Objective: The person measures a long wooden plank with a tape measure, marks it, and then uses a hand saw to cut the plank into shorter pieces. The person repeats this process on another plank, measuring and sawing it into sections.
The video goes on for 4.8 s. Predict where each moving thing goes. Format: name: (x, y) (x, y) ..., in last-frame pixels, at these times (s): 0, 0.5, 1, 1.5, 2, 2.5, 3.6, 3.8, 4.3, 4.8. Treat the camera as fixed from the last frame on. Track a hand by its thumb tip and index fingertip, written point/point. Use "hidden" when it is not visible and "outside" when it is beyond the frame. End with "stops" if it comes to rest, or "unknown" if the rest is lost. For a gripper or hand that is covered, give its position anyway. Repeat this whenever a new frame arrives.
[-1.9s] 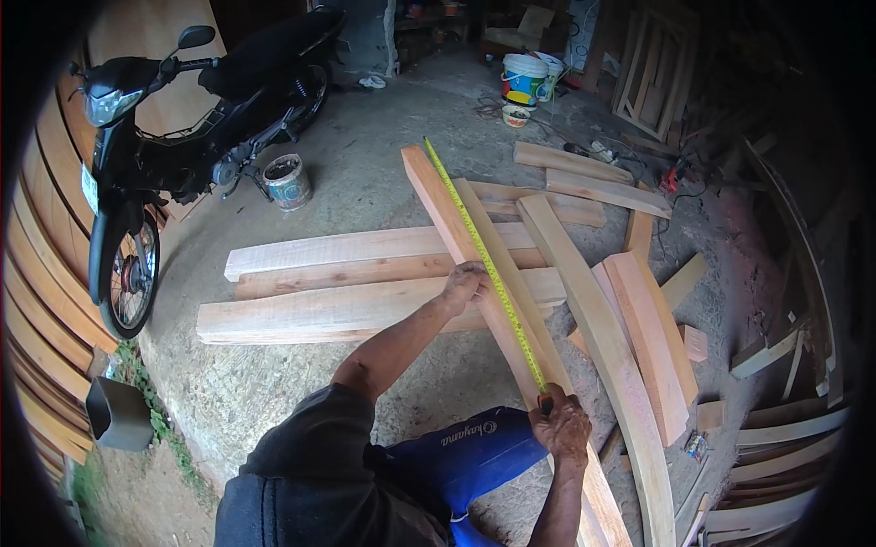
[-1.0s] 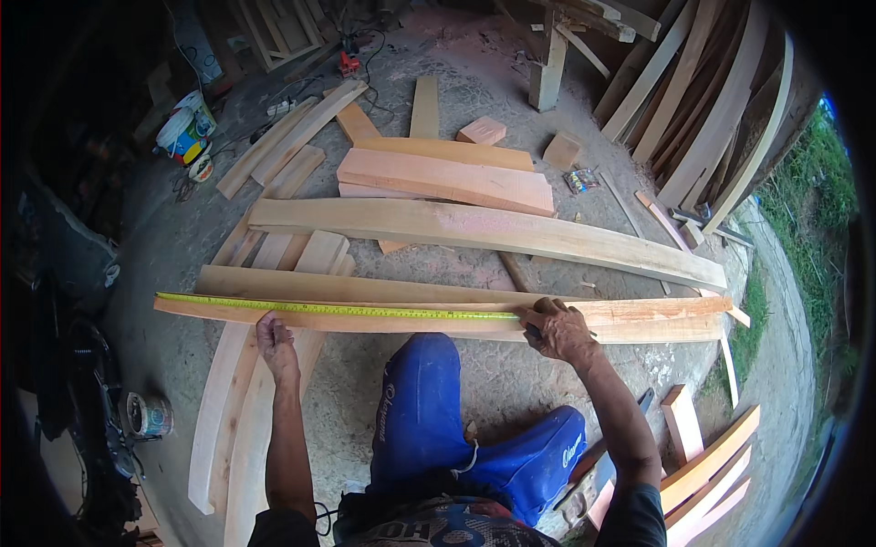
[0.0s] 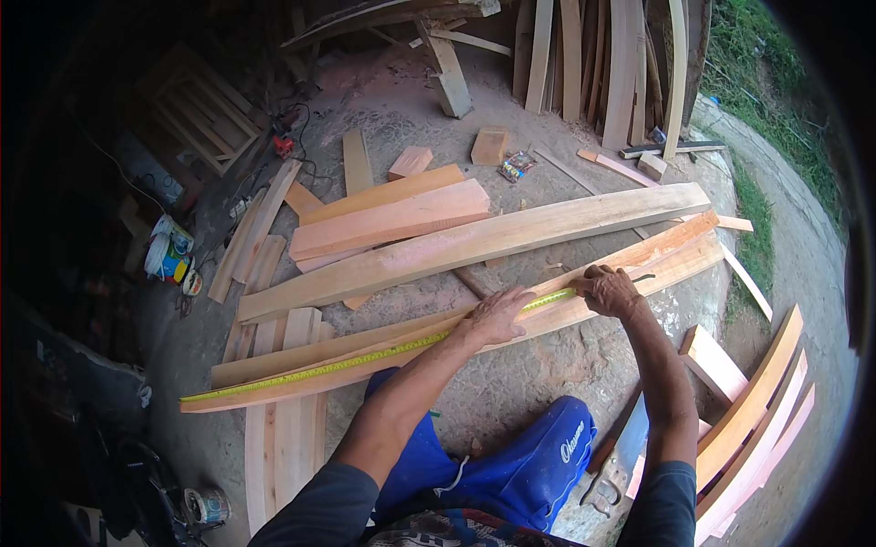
long pinkish wooden plank: (458, 330) (461, 329) (470, 327) (456, 332) (457, 330) (463, 329) (417, 354) (432, 349) (427, 351) (421, 331)
tape measure with yellow blade: (583, 289) (581, 293) (538, 401) (537, 407) (526, 422) (522, 429) (526, 415) stops
hand saw with wooden handle: (626, 449) (626, 449) (626, 449) (626, 449) (626, 449) (626, 449) (626, 449) (626, 449) (626, 449) (633, 428)
left hand: (521, 333)/(531, 294) (529, 326)/(536, 294) (528, 324)/(532, 291) (522, 326)/(533, 290) (524, 326)/(535, 289) (520, 328)/(533, 292) (511, 321)/(516, 310) (517, 327)/(524, 316) (487, 350)/(500, 316) (472, 332)/(481, 292)
right hand: (585, 298)/(571, 288) (584, 299)/(570, 288) (539, 415)/(532, 397) (535, 424)/(518, 401) (526, 444)/(506, 398) (509, 424)/(503, 383) (568, 317)/(552, 275) (578, 320)/(564, 284) (562, 324)/(549, 289) (598, 469)/(605, 449)

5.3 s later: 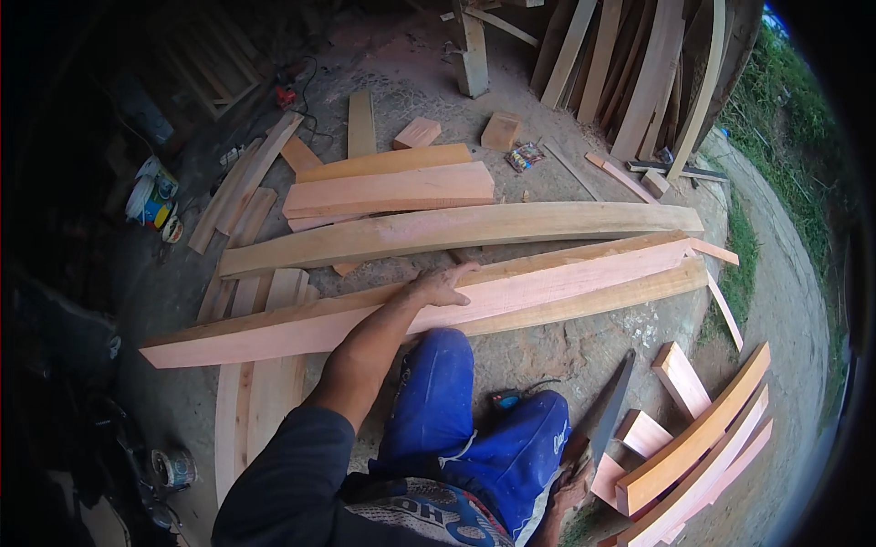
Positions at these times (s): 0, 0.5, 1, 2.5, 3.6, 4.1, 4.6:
long pinkish wooden plank: (418, 304) (401, 310) (402, 310) (404, 300) stops
hand saw with wooden handle: (602, 417) (615, 369) (505, 344) (511, 387) (513, 391) (507, 380) (501, 358)
left hand: (463, 305)/(473, 268) (460, 307)/(471, 272) (472, 283)/(466, 269) (453, 304)/(438, 271) stops
right hand: (570, 465)/(596, 457) (568, 418)/(612, 400) (512, 401)/(532, 378) (517, 455)/(539, 430) (519, 456)/(541, 429) (514, 448)/(535, 421) (511, 423)/(530, 397)

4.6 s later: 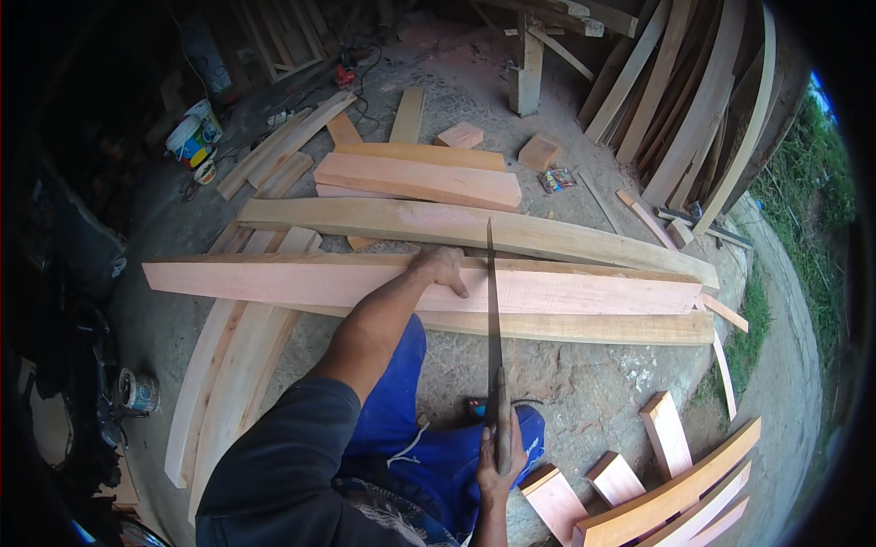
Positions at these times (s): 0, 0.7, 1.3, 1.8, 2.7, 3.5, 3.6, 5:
long pinkish wooden plank: (413, 282) (372, 287) (381, 303) (385, 323) (376, 322) (361, 326) (363, 327) (343, 326)
hand saw with wooden handle: (495, 349) (505, 284) (507, 297) (497, 263) (422, 279) (418, 288) (419, 286) (390, 253)
left hand: (460, 297)/(455, 265) (419, 316)/(423, 267) (331, 320)/(327, 291) (341, 360)/(328, 337) (394, 333)/(380, 297) (377, 318)/(373, 295) (381, 318)/(377, 297) (396, 307)/(379, 281)
right hand: (486, 426)/(514, 406) (505, 338)/(525, 321) (503, 359)/(527, 339) (510, 318)/(525, 294) (448, 346)/(459, 314) (444, 359)/(451, 324) (444, 358)/(452, 323) (418, 292)/(422, 259)

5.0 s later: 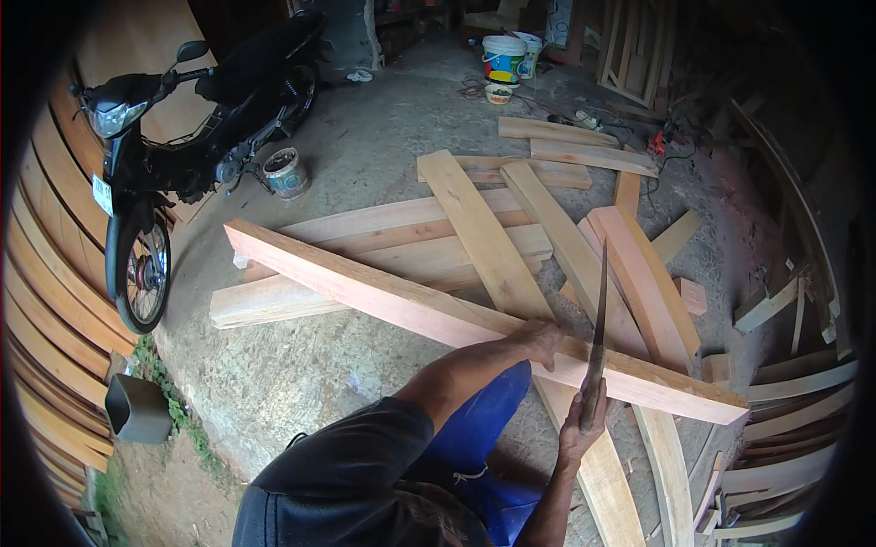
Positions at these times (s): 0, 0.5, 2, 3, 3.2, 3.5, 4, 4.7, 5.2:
long pinkish wooden plank: (500, 336) (492, 320) (495, 316) (500, 324) (500, 317) (512, 330) (540, 358) (532, 340) (508, 331)
hand saw with wooden handle: (597, 349) (590, 320) (566, 390) (584, 342) (542, 450) (591, 324) (579, 342) (575, 353) (581, 343)
left hand: (547, 369)/(556, 339) (534, 350)/(539, 320) (536, 342)/(535, 311) (538, 352)/(539, 317) (534, 342)/(533, 310) (538, 355)/(543, 318) (534, 373)/(537, 347) (530, 359)/(537, 329) (541, 358)/(546, 325)
right hand: (582, 393)/(608, 377) (575, 378)/(598, 365) (538, 452)/(568, 438) (560, 399)/(585, 383) (507, 517)/(535, 501) (572, 363)/(597, 345) (556, 398)/(585, 380) (555, 379)/(584, 359) (556, 403)/(586, 385)

